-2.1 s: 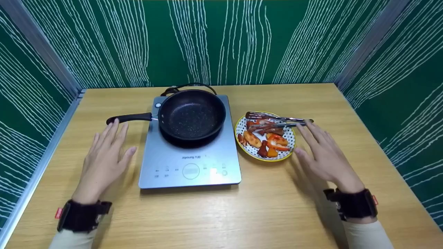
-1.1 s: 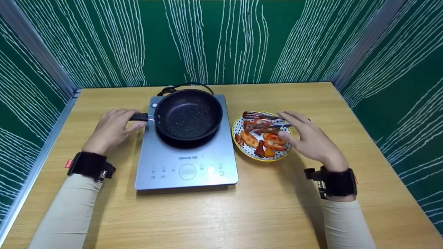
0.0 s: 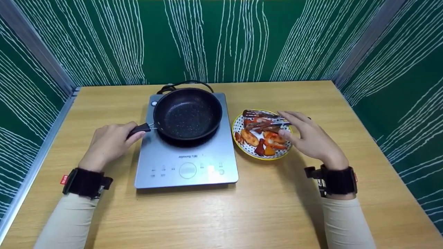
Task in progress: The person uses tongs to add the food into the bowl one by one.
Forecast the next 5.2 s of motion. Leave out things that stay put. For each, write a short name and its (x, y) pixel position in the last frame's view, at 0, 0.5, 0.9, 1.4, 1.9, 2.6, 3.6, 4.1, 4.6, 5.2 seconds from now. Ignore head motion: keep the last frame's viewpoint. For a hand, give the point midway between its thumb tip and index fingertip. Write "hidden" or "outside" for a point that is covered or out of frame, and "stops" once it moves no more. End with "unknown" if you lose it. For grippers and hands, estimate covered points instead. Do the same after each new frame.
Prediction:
metal tongs: (273, 120) (273, 120) (273, 120) (273, 120) (273, 120) (273, 120) (273, 122) (277, 123) (275, 132) (271, 140)
left hand: (149, 134) (152, 137) (153, 142) (157, 150) stops
right hand: (287, 120) (287, 120) (286, 120) (286, 120) (287, 120) (292, 120) (293, 122) (300, 126) (297, 136) (293, 143)

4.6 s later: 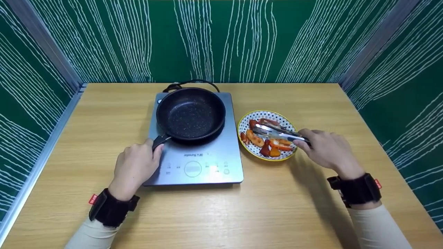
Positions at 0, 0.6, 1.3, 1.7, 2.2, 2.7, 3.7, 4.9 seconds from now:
metal tongs: (282, 133) (278, 141) (279, 140) (280, 138) (279, 136) (280, 130) (231, 114) (213, 107)
orange chicken wing: (255, 139) (255, 139) (251, 133) (252, 132) (251, 131) (250, 122) (201, 107) (186, 110)
right hand: (303, 138) (299, 144) (296, 144) (299, 142) (298, 139) (297, 134) (250, 120) (230, 110)

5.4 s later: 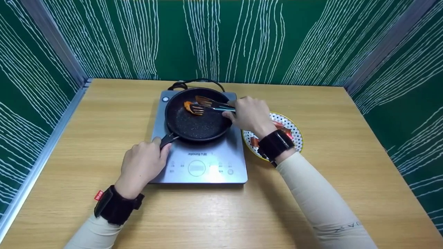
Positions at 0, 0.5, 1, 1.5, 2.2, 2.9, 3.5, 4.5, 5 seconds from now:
metal tongs: (218, 107) (221, 105) (249, 105) (279, 121) (284, 127) (284, 130) (281, 129) (283, 129) (281, 122)
red-brown chicken drumstick: (262, 127) (262, 127) (262, 127) (262, 127) (262, 127) (262, 127) (263, 125) (263, 125) (258, 115)
right hand: (234, 107) (239, 107) (266, 110) (295, 124) (301, 131) (300, 133) (299, 133) (300, 133) (299, 126)

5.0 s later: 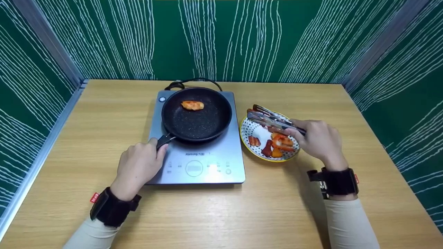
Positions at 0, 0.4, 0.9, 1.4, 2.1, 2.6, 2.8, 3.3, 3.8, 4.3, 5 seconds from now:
metal tongs: (278, 121) (267, 115) (240, 106) (232, 106) (227, 105) (226, 105) (226, 104) (241, 101) (279, 108) (300, 122) (306, 129)
red-brown chicken drumstick: (255, 114) (243, 107) (218, 102) (214, 104) (211, 105) stops
right hand: (296, 124) (286, 119) (260, 110) (251, 110) (245, 108) (244, 108) (243, 107) (260, 105) (296, 111) (318, 125) (325, 132)

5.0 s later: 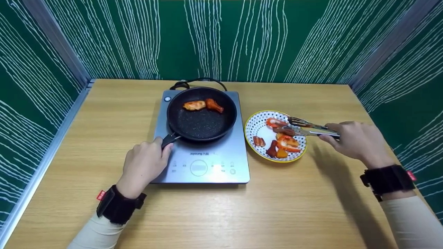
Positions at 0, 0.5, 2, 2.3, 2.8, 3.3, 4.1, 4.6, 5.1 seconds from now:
metal tongs: (311, 129) (314, 130) (310, 131) (311, 130) (314, 118) (277, 105) (227, 114) (217, 115) (214, 113)
brown rectangular meat piece: (284, 130) (284, 130) (279, 130) (280, 130) (279, 114) (242, 102) (200, 116) (189, 116) (188, 114)
right hand: (331, 132) (333, 134) (328, 134) (330, 132) (336, 121) (299, 109) (248, 116) (235, 113) (232, 112)

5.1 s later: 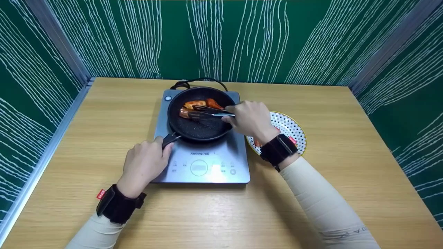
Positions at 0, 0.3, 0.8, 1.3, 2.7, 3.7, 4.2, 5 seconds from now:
metal tongs: (215, 113) (215, 113) (244, 109) (279, 118) (297, 128) (295, 129) (297, 125) (284, 111)
orange and white shrimp: (269, 127) (269, 127) (269, 127) (269, 127) (269, 127) (268, 126) (269, 119) (252, 101)
right hand: (233, 112) (234, 112) (264, 112) (297, 122) (315, 132) (311, 133) (314, 128) (302, 115)

